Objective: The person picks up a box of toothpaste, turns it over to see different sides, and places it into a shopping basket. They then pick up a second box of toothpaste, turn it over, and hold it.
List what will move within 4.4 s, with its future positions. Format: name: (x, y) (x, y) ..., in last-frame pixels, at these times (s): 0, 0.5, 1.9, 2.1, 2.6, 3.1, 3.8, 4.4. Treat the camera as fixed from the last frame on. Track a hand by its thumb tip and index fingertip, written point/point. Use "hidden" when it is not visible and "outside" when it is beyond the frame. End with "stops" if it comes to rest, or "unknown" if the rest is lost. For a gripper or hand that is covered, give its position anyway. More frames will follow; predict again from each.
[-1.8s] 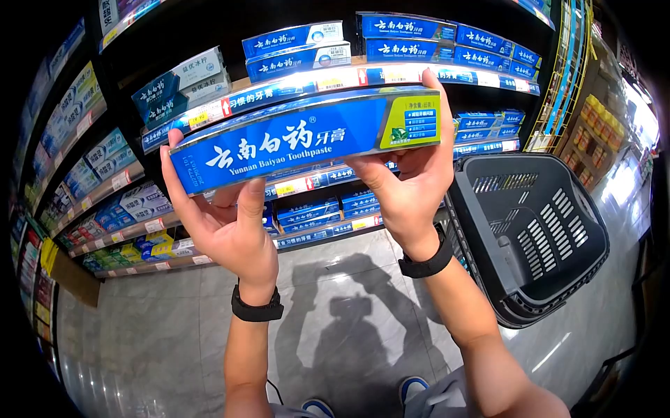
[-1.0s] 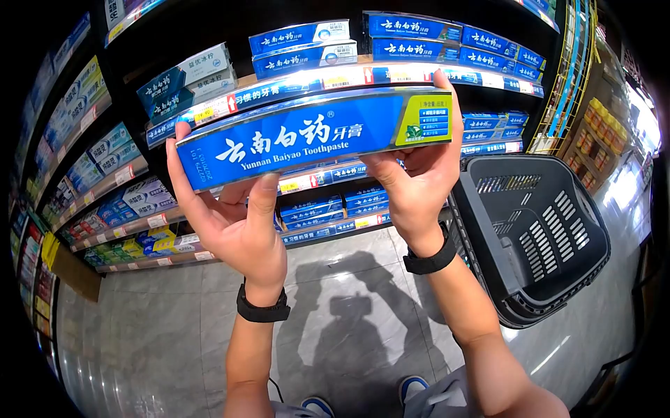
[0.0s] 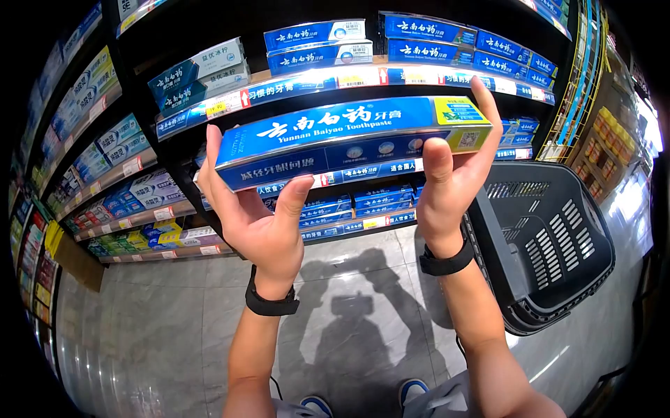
blue Yunnan Baiyao toothpaste box: (352, 137) (339, 147) (325, 160) (325, 156) (330, 159) stops
left hand: (308, 176)/(215, 132) (322, 178)/(208, 135) (324, 177)/(176, 153) (325, 177)/(177, 149) (323, 184)/(176, 137) (325, 182)/(197, 131) (323, 179)/(190, 141) unknown
right hand: (424, 149)/(483, 82) (366, 174)/(456, 79) (358, 173)/(469, 79) (357, 170)/(472, 74) (359, 175)/(483, 76) (365, 175)/(469, 90) (363, 171)/(461, 93) (365, 170)/(468, 94)

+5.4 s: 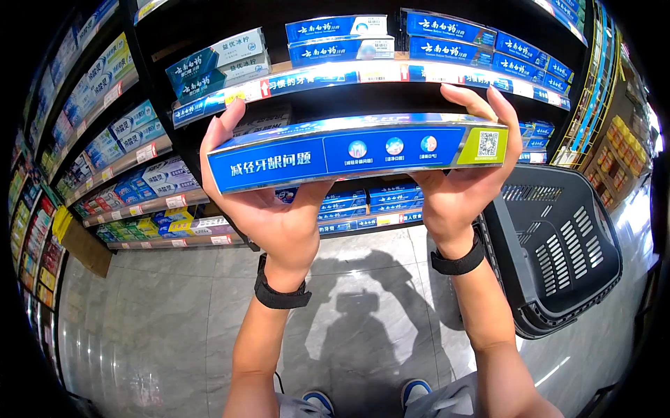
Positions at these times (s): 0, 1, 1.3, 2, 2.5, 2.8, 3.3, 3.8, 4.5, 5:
blue Yunnan Baiyao toothpaste box: (357, 147) (358, 146) (356, 145) (354, 145) (365, 130) (363, 130) (349, 138) (352, 141) (348, 136) (349, 136)
left hand: (340, 164)/(219, 121) (337, 162)/(224, 120) (346, 165)/(220, 120) (348, 165)/(222, 119) (362, 176)/(221, 117) (346, 175)/(218, 116) (338, 185)/(208, 116) (344, 190)/(201, 118) (346, 179)/(203, 105) (345, 176)/(211, 107)
right hand: (390, 168)/(495, 87) (386, 167)/(491, 86) (389, 167)/(490, 87) (386, 159)/(482, 88) (416, 148)/(495, 79) (405, 174)/(491, 71) (390, 169)/(473, 72) (386, 171)/(494, 69) (386, 162)/(475, 66) (389, 164)/(467, 68)

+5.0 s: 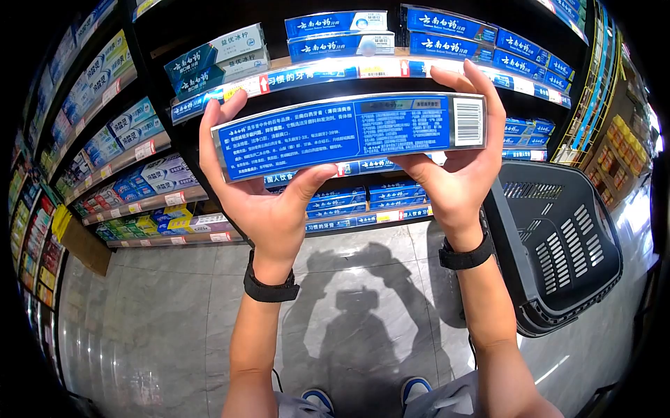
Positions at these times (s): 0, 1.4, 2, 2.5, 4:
right hand: (389, 158)/(469, 61) (386, 158)/(465, 65) (383, 158)/(462, 66) (388, 157)/(459, 68) (388, 156)/(457, 69)

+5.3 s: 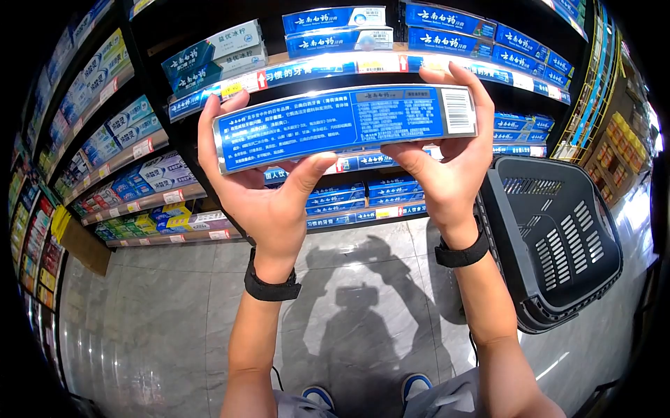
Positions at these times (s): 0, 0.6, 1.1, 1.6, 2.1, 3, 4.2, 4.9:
blue Yunnan Baiyao toothpaste box: (344, 120) (345, 120) (345, 120) (345, 120) (344, 120) (343, 120) (341, 122) (355, 138)
left hand: (336, 157)/(212, 96) (337, 155)/(210, 97) (337, 156)/(211, 96) (332, 156)/(217, 96) (332, 155)/(218, 97) (332, 154)/(220, 97) (331, 155)/(217, 100) (322, 186)/(218, 116)

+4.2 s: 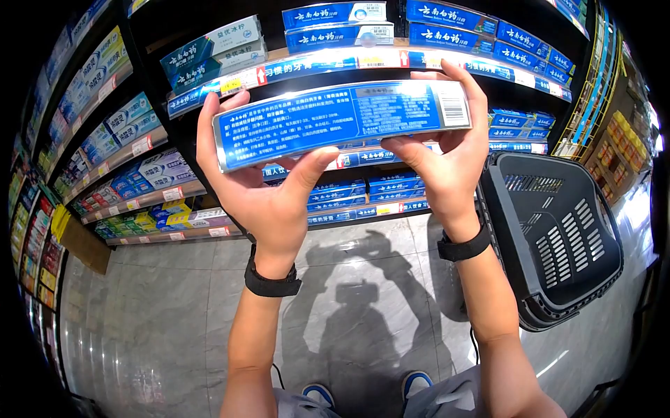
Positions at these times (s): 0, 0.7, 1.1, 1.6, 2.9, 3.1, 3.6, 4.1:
blue Yunnan Baiyao toothpaste box: (342, 116) (357, 131) (361, 129) (357, 125) stops
left hand: (331, 149)/(215, 93) (323, 180)/(216, 110) (324, 181)/(201, 89) (329, 168)/(200, 89) (344, 158)/(230, 88) (343, 158)/(219, 87) stops
right hand: (383, 142)/(445, 62) (392, 164)/(479, 65) (385, 176)/(476, 68) (394, 160)/(481, 61) (395, 147)/(464, 65) stops

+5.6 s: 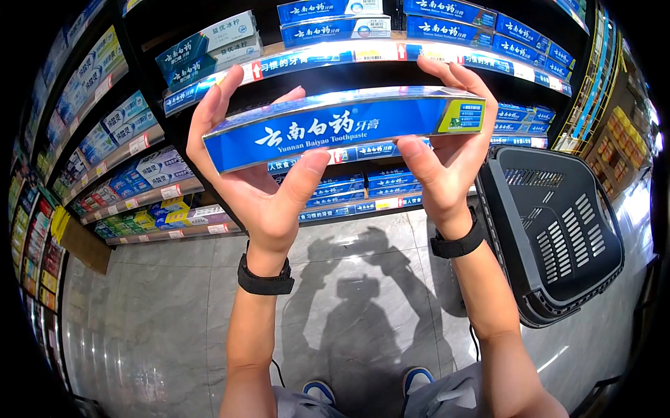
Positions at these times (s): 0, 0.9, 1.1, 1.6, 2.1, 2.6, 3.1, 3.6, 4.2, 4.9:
blue Yunnan Baiyao toothpaste box: (343, 121) (342, 119) (341, 119) (341, 117) (347, 115) (349, 116) (347, 116) (337, 117) (334, 111) (343, 106)
left hand: (326, 154)/(209, 84) (322, 149)/(217, 86) (322, 147)/(216, 85) (316, 144)/(230, 84) (329, 145)/(215, 81) (336, 150)/(220, 78) (325, 146)/(218, 79) (287, 142)/(214, 84) (310, 143)/(211, 83) (319, 142)/(217, 78)
right hand: (391, 145)/(461, 62) (392, 140)/(451, 67) (392, 137)/(450, 68) (388, 135)/(445, 70) (416, 110)/(451, 64) (419, 111)/(460, 60) (409, 127)/(458, 56) (402, 141)/(447, 55) (394, 137)/(440, 46) (416, 136)/(446, 29)

